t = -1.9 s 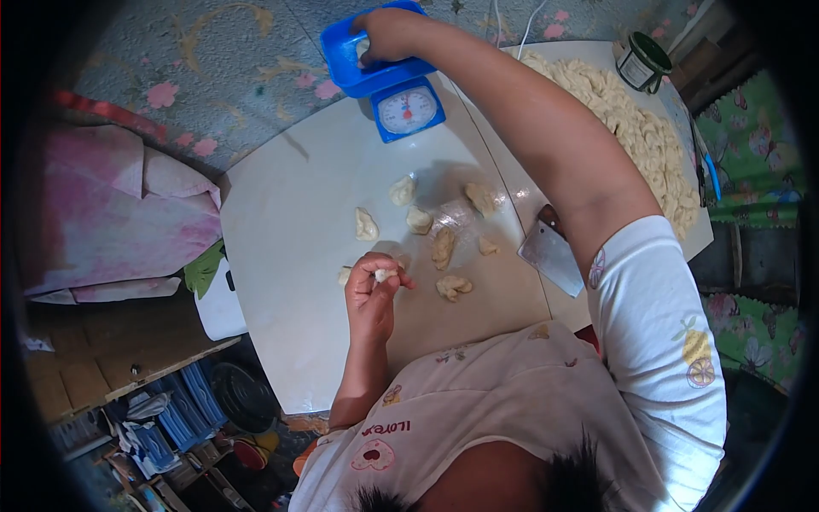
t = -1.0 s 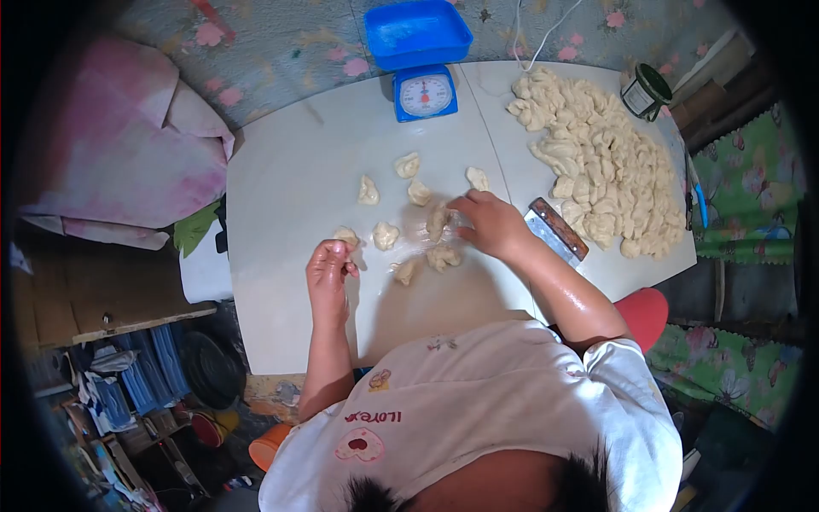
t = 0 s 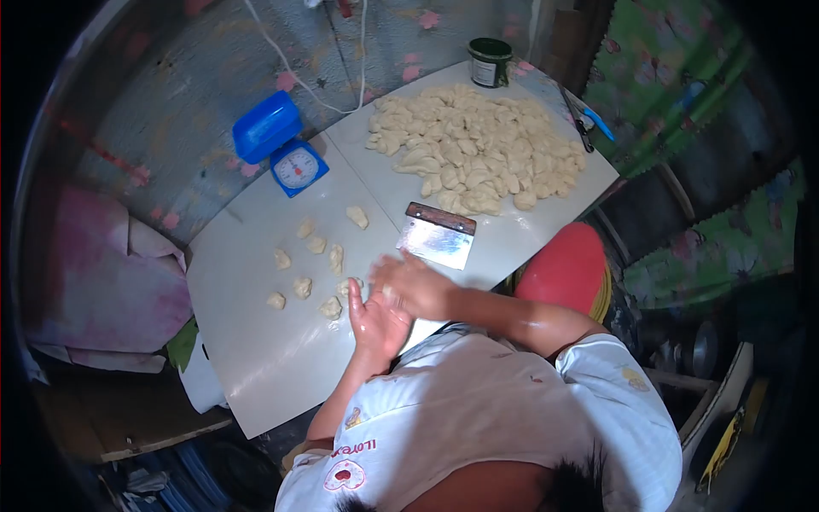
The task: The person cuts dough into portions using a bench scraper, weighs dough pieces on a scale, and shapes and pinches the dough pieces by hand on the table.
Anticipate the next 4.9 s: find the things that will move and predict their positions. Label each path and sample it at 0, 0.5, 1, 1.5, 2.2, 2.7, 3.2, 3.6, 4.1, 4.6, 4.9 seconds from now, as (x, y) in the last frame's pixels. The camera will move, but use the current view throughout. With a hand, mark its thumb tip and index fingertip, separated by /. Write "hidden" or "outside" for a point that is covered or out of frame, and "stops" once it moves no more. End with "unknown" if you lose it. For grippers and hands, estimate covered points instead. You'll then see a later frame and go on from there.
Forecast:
tiny dough scrap: (389, 293) (405, 292) (392, 188) hidden hidden hidden hidden hidden hidden hidden hidden
elongated dough piece: hidden hidden (423, 136) (400, 124) hidden hidden hidden hidden hidden hidden hidden
lump of gathered dough pieces: hidden hidden hidden hidden hidden (409, 164) (356, 177) (368, 207) (362, 251) (395, 227) (365, 233)
left hand: (349, 280)/(395, 263) (406, 295)/(406, 284) (397, 195)/(394, 185) (381, 125)/(388, 114) (397, 190)/(389, 174) (410, 171)/(403, 167) (341, 166)/(349, 157) (355, 200)/(359, 187) (361, 234)/(363, 208) (377, 214)/(389, 199) (350, 213)/(369, 208)
right hand: (389, 297)/(375, 277) (412, 237)/(402, 220) (419, 142)/(417, 134) (414, 127)/(414, 112) (433, 164)/(419, 158) (427, 164)/(419, 155) (455, 98)/(443, 99) (389, 180)/(383, 165) (415, 151)/(417, 134) (380, 174)/(375, 153) (413, 148)/(418, 135)

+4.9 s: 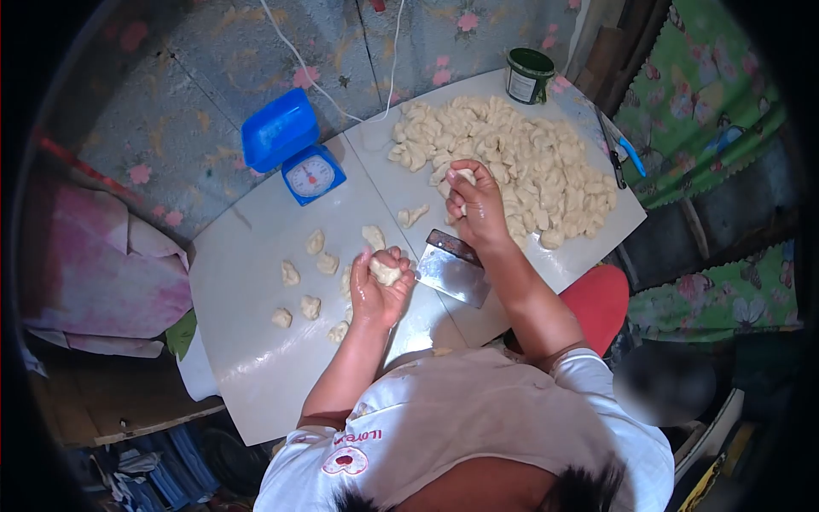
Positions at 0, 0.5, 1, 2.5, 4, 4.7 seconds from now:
lump of gathered dough pieces: (384, 270) (393, 231) (396, 202) (426, 233) (349, 284) (306, 356)
rounded dough portion: hidden hidden hidden (474, 151) (358, 184) hidden
left hand: (370, 246)/(391, 242) (404, 225)/(399, 211) (391, 187)/(401, 190) (444, 235)/(443, 233) (330, 268)/(351, 257) (279, 348)/(298, 335)
right hand: (446, 180)/(452, 163) (465, 188)/(456, 166) (461, 165)/(466, 147) (473, 147)/(471, 151) (356, 178)/(349, 166) (266, 144)/(260, 139)

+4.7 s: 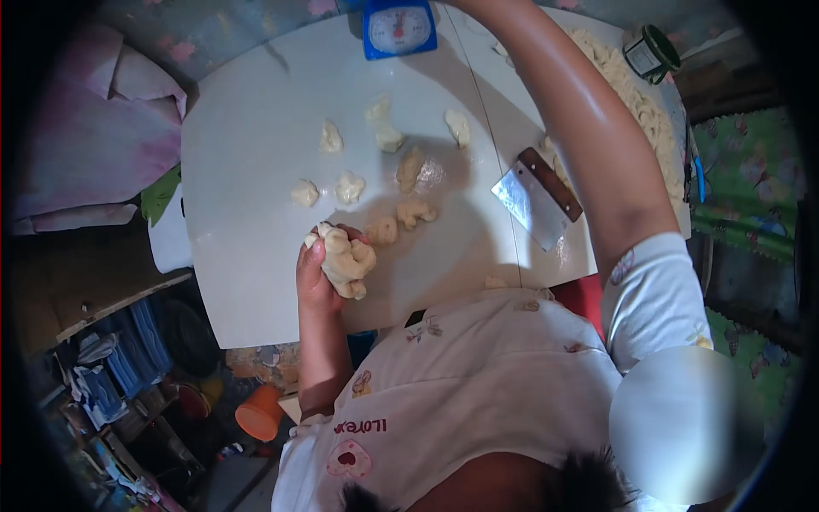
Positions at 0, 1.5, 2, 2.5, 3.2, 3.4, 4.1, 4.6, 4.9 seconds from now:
lump of gathered dough pieces: (344, 261) (429, 267) (446, 280) (435, 281) (405, 257) (397, 264) (396, 254) (396, 247) (396, 243)
left hand: (308, 243)/(338, 228) (431, 242)/(449, 229) (455, 248)/(460, 249) (447, 256)/(453, 245) (401, 229)/(412, 229) (391, 233)/(402, 235) unknown
right hand: outside (495, 226)/(494, 213) (470, 256)/(457, 228) (451, 266)/(437, 249) outside outside unknown

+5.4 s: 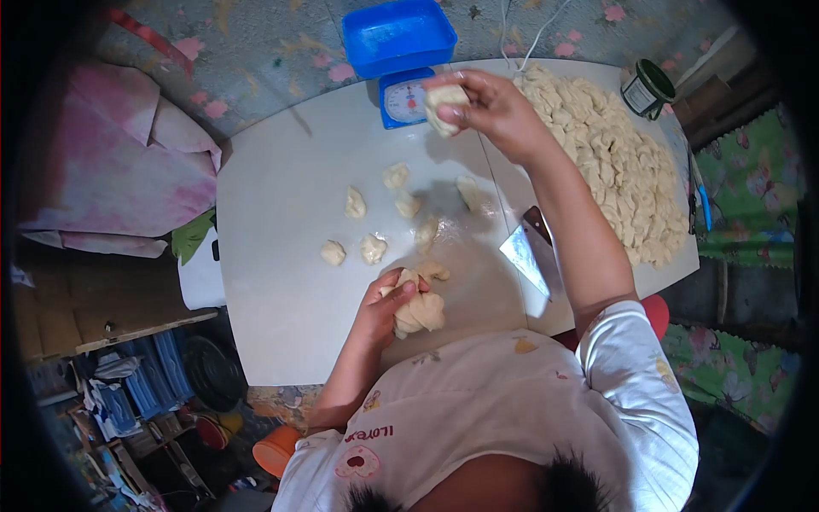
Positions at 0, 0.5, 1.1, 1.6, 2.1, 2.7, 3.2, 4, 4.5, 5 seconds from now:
lump of gathered dough pieces: (417, 308) (427, 310) (435, 311) (422, 296) (419, 295) (415, 290) (412, 289) (414, 295) hidden hidden
rounded dough portion: (445, 108) (512, 204) (468, 301) stops
torn dough portion: hidden hidden hidden (426, 21) (399, 41) (389, 37) (393, 11) (388, 29) (392, 39) (384, 32)
left hand: (411, 282)/(422, 283) (414, 281)/(429, 287) (425, 287)/(438, 271) (405, 273)/(428, 259) (396, 267)/(425, 266) (384, 259)/(423, 265) (383, 257)/(418, 261) (384, 263)/(420, 269) unknown
right hand: (437, 115)/(427, 93) (513, 213)/(506, 195) (457, 312)/(439, 284) (421, 33)/(423, 19) (392, 25)/(396, 23) (397, 43)/(386, 28) (401, 8)/outside (391, 19)/(393, 19) (383, 14)/(388, 16) (387, 43)/(382, 29)

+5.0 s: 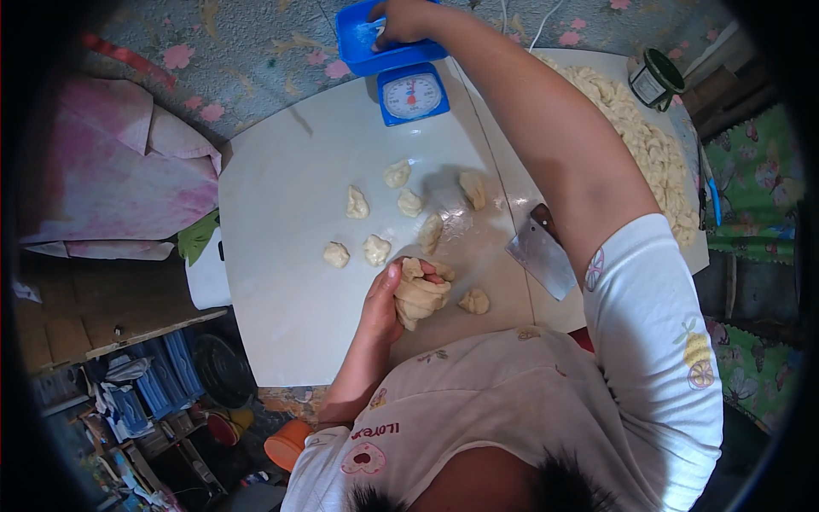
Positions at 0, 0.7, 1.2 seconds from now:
torn dough portion: (380, 27) (430, 225) hidden
right hand: (383, 37)/(377, 23) (465, 265)/(437, 230) (455, 285)/(429, 281)

